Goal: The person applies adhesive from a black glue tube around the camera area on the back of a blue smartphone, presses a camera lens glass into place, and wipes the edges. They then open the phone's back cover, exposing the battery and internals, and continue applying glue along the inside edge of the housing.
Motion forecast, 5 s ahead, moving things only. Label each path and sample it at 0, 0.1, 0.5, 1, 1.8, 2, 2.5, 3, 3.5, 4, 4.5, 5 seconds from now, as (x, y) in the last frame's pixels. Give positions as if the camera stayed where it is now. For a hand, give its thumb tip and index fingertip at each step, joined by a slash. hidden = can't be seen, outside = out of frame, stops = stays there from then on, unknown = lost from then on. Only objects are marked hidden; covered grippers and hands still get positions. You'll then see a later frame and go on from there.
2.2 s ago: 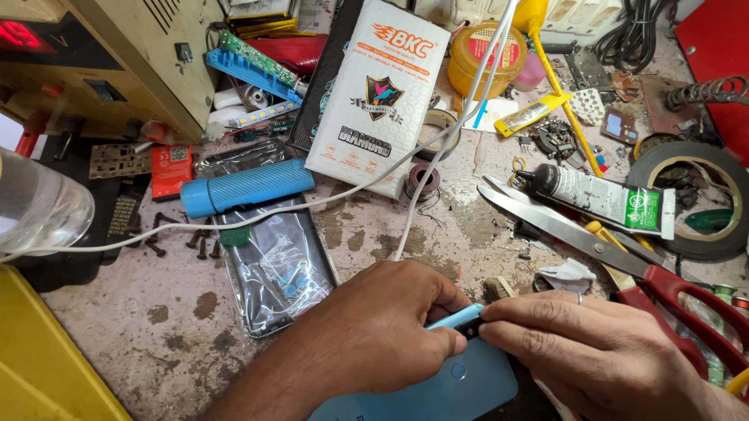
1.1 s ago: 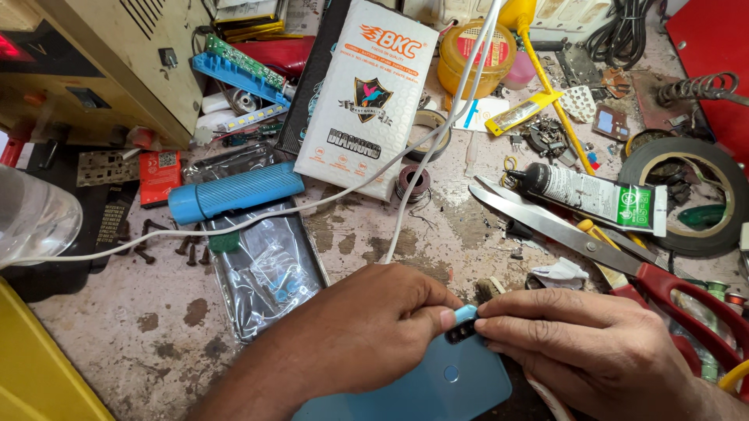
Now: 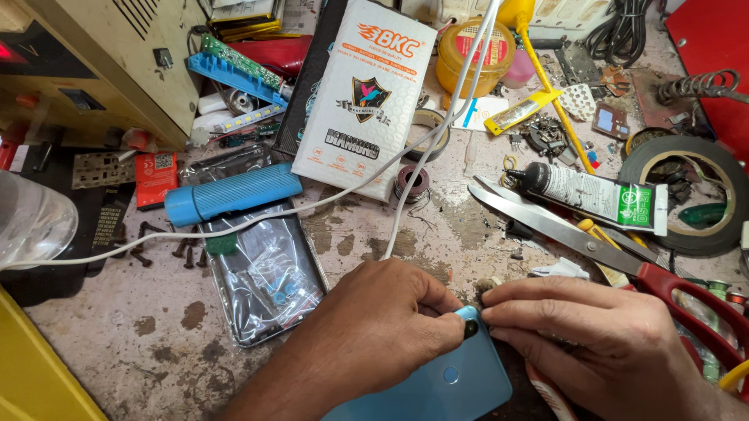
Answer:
left hand: (446, 334)/(451, 315) (445, 334)/(447, 315) (446, 336)/(452, 320) (452, 340)/(457, 324) (441, 341)/(453, 324) (432, 339)/(459, 327) (423, 354)/(459, 331) (425, 355)/(454, 332) (421, 352)/(457, 330) (430, 346)/(453, 327) (443, 362)/(450, 330) (436, 362)/(450, 326)
right hand: (509, 343)/(493, 316) (508, 348)/(487, 321) (517, 356)/(479, 331) (510, 358)/(483, 331) (515, 340)/(490, 318) (515, 339)/(496, 313) (530, 348)/(511, 330) (518, 387)/(486, 369) (526, 341)/(524, 321) (517, 333)/(514, 324) (495, 379)/(450, 337) (550, 336)/(512, 315)

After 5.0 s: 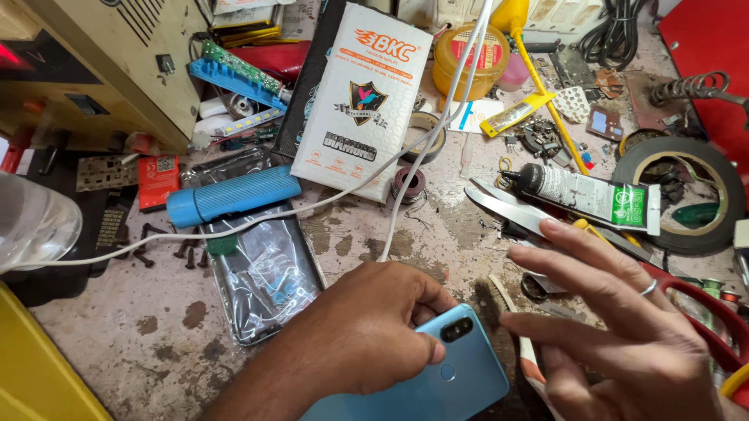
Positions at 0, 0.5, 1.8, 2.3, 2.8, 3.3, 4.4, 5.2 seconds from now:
black camera lens glass: (456, 330) (460, 324) (454, 331) (459, 328) (457, 327) (457, 329) (465, 317) (458, 328)
left hand: (435, 362)/(448, 326) (437, 357)/(438, 332) (442, 334)/(448, 321) (445, 332)/(450, 317) (438, 333)/(454, 321) (436, 334)/(450, 325) (421, 332)/(454, 325) (426, 333)/(450, 320)
right hand: (546, 335)/(508, 315) (488, 390)/(447, 342) (505, 391)/(501, 364) (502, 403)/(495, 373) (521, 360)/(489, 346) (531, 348)/(520, 335) (522, 332)/(488, 300) (497, 338)/(475, 276)

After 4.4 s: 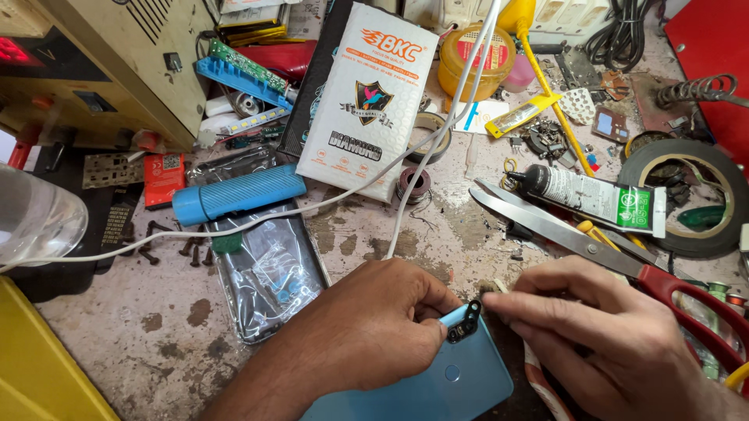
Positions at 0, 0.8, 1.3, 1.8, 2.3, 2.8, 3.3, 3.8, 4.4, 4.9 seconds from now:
blue smartphone: (419, 389) (420, 390) (420, 390) (420, 390) (422, 390) (420, 391) (424, 390) (419, 389) (470, 389) (479, 390)
black camera lens glass: (469, 318) (462, 329) (461, 332) (463, 330) (462, 329) (460, 331) (464, 330) (462, 331) (485, 336) (490, 341)
left hand: (425, 334)/(458, 327) (430, 334)/(454, 322) (441, 338)/(446, 330) (438, 345)/(457, 329) (443, 341)/(458, 324) (437, 342)/(455, 325) (434, 340)/(460, 322) (445, 348)/(459, 331) (479, 342)/(483, 331) (482, 347)/(492, 327)
right hand: (526, 334)/(492, 301) (502, 340)/(481, 277) (508, 348)/(474, 284) (504, 341)/(505, 268) (488, 336)/(505, 272) (498, 353)/(489, 321) (512, 336)/(515, 286) (502, 338)/(497, 285) (510, 335)/(509, 280) (512, 344)/(521, 284)

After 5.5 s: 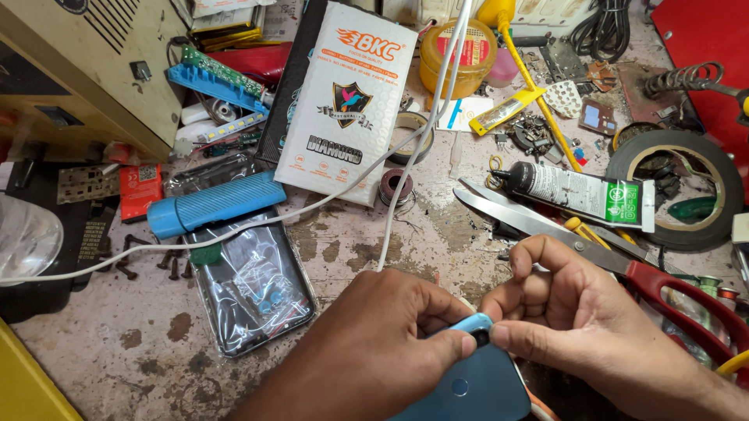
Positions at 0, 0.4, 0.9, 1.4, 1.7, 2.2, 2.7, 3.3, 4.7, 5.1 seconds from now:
blue smartphone: (456, 393) (451, 394) (464, 397) (452, 394) (433, 394) (439, 398) stops
left hand: (465, 349)/(470, 331) (467, 349)/(470, 333) (475, 353)/(478, 338) (469, 352)/(476, 330) (465, 348)/(485, 341) (469, 351)/(483, 345) (465, 354)/(484, 346) (461, 361)/(481, 344) stops
right hand: (505, 329)/(517, 286) (503, 338)/(516, 293) (503, 345)/(521, 296) (504, 336)/(518, 288) (504, 334)/(516, 287) (490, 338)/(502, 284) (493, 332)/(511, 293) (492, 351)/(502, 296) (506, 317)/(508, 297) (497, 339)/(508, 301)

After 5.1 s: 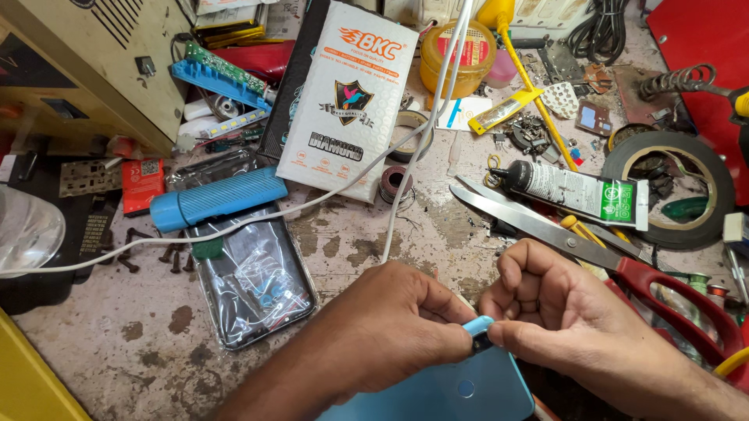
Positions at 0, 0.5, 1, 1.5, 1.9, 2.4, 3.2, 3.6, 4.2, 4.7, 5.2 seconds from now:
blue smartphone: (437, 394) (438, 395) (436, 394) (443, 395) (436, 394) (437, 398) (434, 393) (433, 391) (448, 393) (458, 391) (452, 397)
black camera lens glass: (481, 343) (483, 343) (481, 343) (488, 340) (476, 344) (477, 343) (478, 342) (470, 333) (464, 343) (463, 349) (458, 349)
left hand: (469, 345)/(475, 345) (468, 346)/(478, 346) (474, 340)/(477, 343) (473, 348)/(476, 343) (462, 342)/(474, 338) (464, 357)/(480, 344) (456, 351)/(476, 348) (450, 357)/(477, 333) (432, 361)/(466, 343) (421, 370)/(459, 347) (425, 365)/(457, 345)
right hand: (494, 336)/(505, 299) (493, 338)/(507, 299) (495, 338)/(507, 299) (496, 331)/(512, 294) (494, 332)/(511, 301) (483, 344)/(500, 300) (506, 339)/(520, 299) (518, 329)/(491, 300) (531, 394)/(517, 361) (538, 400)/(517, 366) (539, 406)/(498, 371)

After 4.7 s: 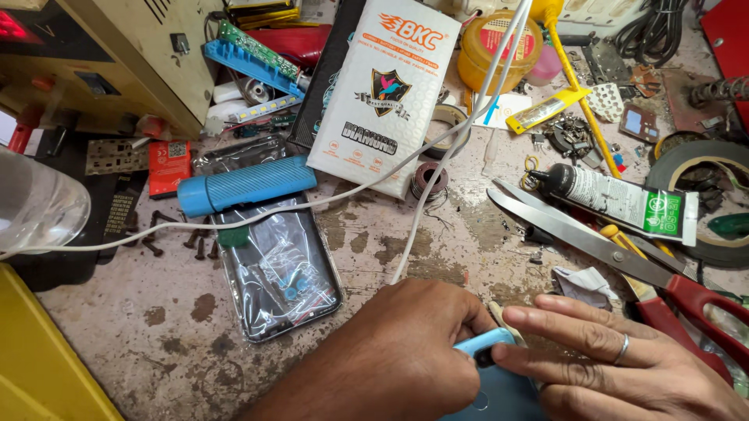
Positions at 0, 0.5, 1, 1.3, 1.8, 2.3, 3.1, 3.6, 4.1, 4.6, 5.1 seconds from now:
blue smartphone: (482, 400) (475, 405) (465, 404) (460, 405) (462, 403) (469, 405) (471, 407) (475, 408) (480, 407) (478, 408) (452, 406)
left hand: (446, 377)/(483, 354) (449, 371)/(480, 352) (462, 370)/(490, 348) (455, 366)/(492, 352) (475, 360)/(491, 347) (479, 364)/(495, 344) (469, 366)/(491, 347) (468, 368)/(487, 347) (468, 370)/(482, 350) (472, 367)/(487, 350) (468, 361)/(489, 352)
right hand: (564, 415)/(543, 378) outside/(523, 382) (563, 418)/(542, 376) (581, 416)/(594, 391) (552, 386)/(542, 366) (565, 402)/(550, 382) (556, 389)/(553, 387) (555, 377)/(554, 379) (554, 410)/(543, 388) (563, 388)/(580, 388) (564, 405)/(525, 379)

